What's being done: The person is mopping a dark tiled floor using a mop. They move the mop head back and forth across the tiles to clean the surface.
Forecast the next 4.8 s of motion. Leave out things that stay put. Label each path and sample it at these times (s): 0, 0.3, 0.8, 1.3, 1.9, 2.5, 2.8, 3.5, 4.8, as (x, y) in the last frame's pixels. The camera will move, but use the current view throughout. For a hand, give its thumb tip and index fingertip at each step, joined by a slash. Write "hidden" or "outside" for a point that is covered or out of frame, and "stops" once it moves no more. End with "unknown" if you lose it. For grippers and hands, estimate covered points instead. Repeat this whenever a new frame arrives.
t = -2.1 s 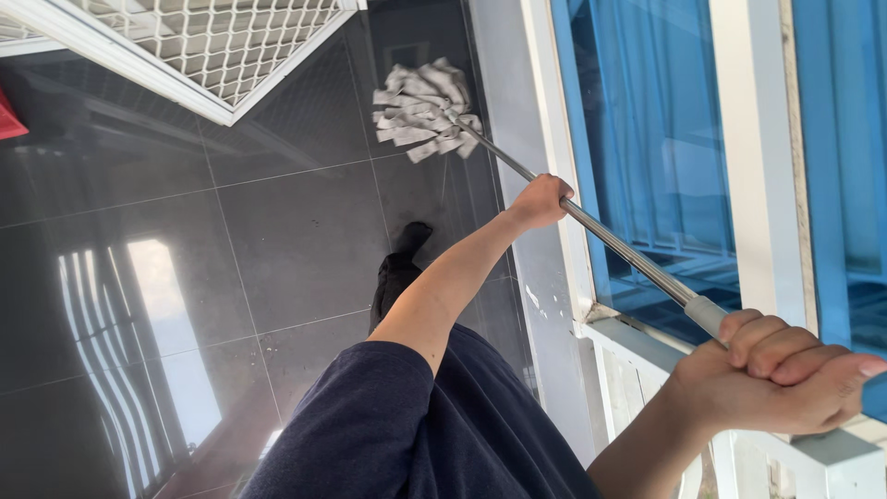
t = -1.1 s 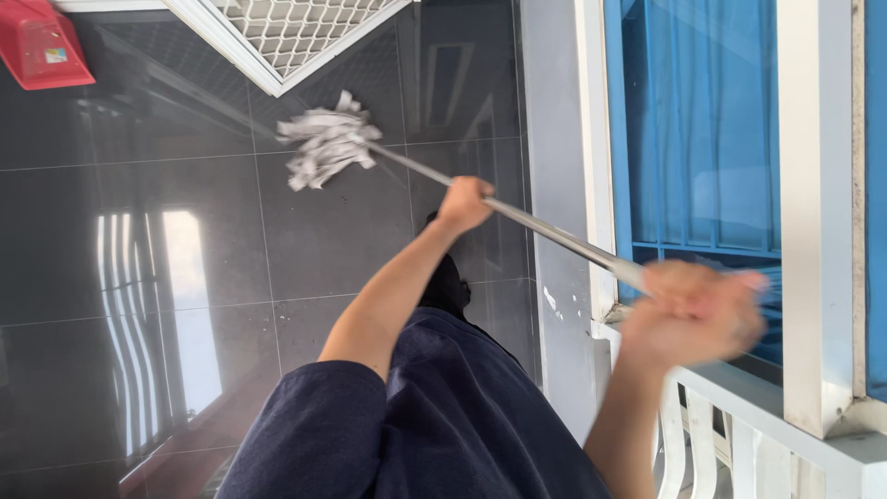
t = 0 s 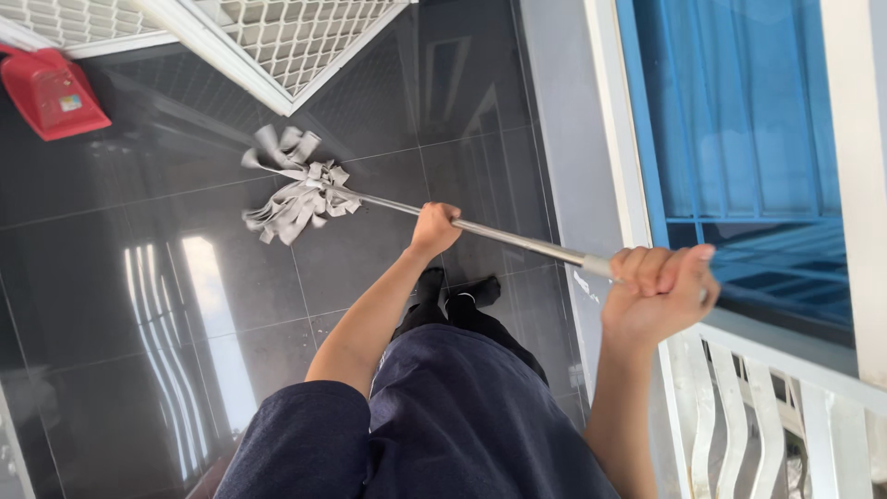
string mop with metal handle: (464, 225) (571, 235) (558, 257) (471, 266) (609, 319) (473, 305) (592, 331) (465, 326) (489, 363)
left hand: (450, 222)/(448, 227) (561, 229)/(559, 234) (553, 252)/(546, 254) (464, 253)/(462, 256) (591, 294)/(589, 294) (461, 277)/(459, 279) (576, 298)/(571, 298) (456, 302)/(457, 301) (469, 327)/(468, 327)
right hand: (716, 254)/(667, 299) outside/(807, 425) (856, 430)/(808, 459) (725, 357)/(670, 392) outside (703, 405)/(660, 430) outside (691, 394)/(656, 424) (691, 470)/(663, 488)

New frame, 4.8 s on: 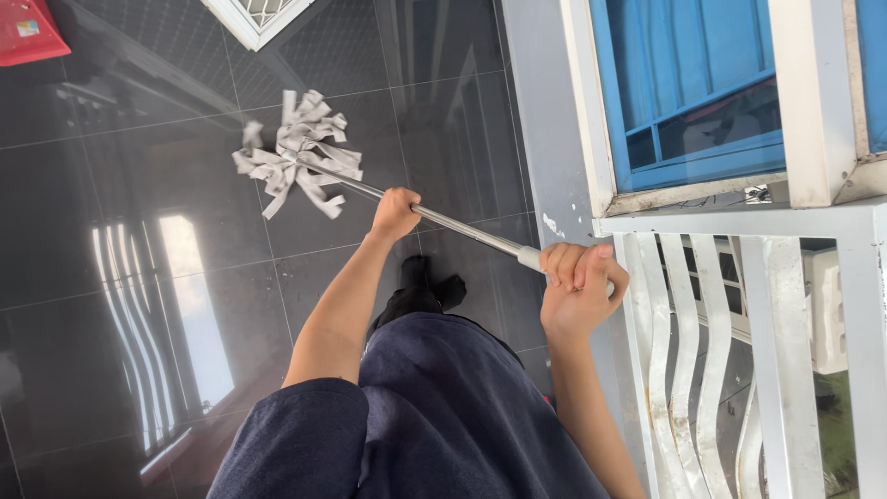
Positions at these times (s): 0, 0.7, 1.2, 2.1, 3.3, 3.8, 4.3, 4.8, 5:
string mop with metal handle: (423, 212) (561, 219) (409, 206) (523, 222) (552, 268) (457, 253) (587, 282) (427, 260) (438, 266)
left hand: (416, 211)/(416, 211) (550, 218)/(544, 216) (413, 208)/(409, 209) (523, 224)/(517, 228) (541, 256)/(535, 259) (447, 246)/(445, 246) (570, 266)/(563, 266) (418, 251)/(418, 252) (428, 256)/(427, 255)
right hand: (605, 253)/(581, 287) (803, 397)/(713, 401) (608, 244)/(573, 281) (802, 391)/(721, 413) (856, 458)/(762, 468) (672, 314)/(644, 347) outside/(777, 494) (614, 301)/(590, 334) (640, 316)/(610, 352)

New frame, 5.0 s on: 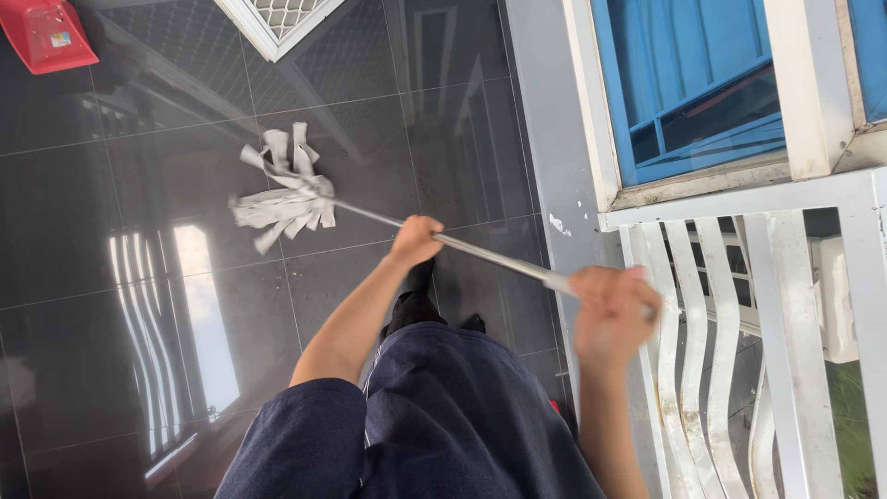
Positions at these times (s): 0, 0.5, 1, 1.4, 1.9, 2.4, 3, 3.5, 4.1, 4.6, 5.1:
string mop with metal handle: (445, 240) (591, 262) (435, 249) (541, 275) (571, 301) (462, 304) (606, 333) (455, 307) (589, 334) (460, 326) (552, 342)
left hand: (435, 239)/(435, 238) (581, 257)/(570, 255) (428, 245)/(429, 243) (527, 265)/(524, 265) (555, 287)/(551, 289) (449, 289)/(446, 289) (589, 309)/(579, 309) (448, 291)/(445, 295) (580, 310)/(573, 312) (453, 309)/(456, 305) (548, 317)/(541, 317)
right hand: (643, 268)/(614, 307) (856, 446)/(776, 462) (617, 281)/(603, 308) (848, 409)/(768, 441) outside/(801, 496) (668, 359)/(638, 391) outside (661, 370)/(633, 403) outside (690, 402)/(649, 429) outside

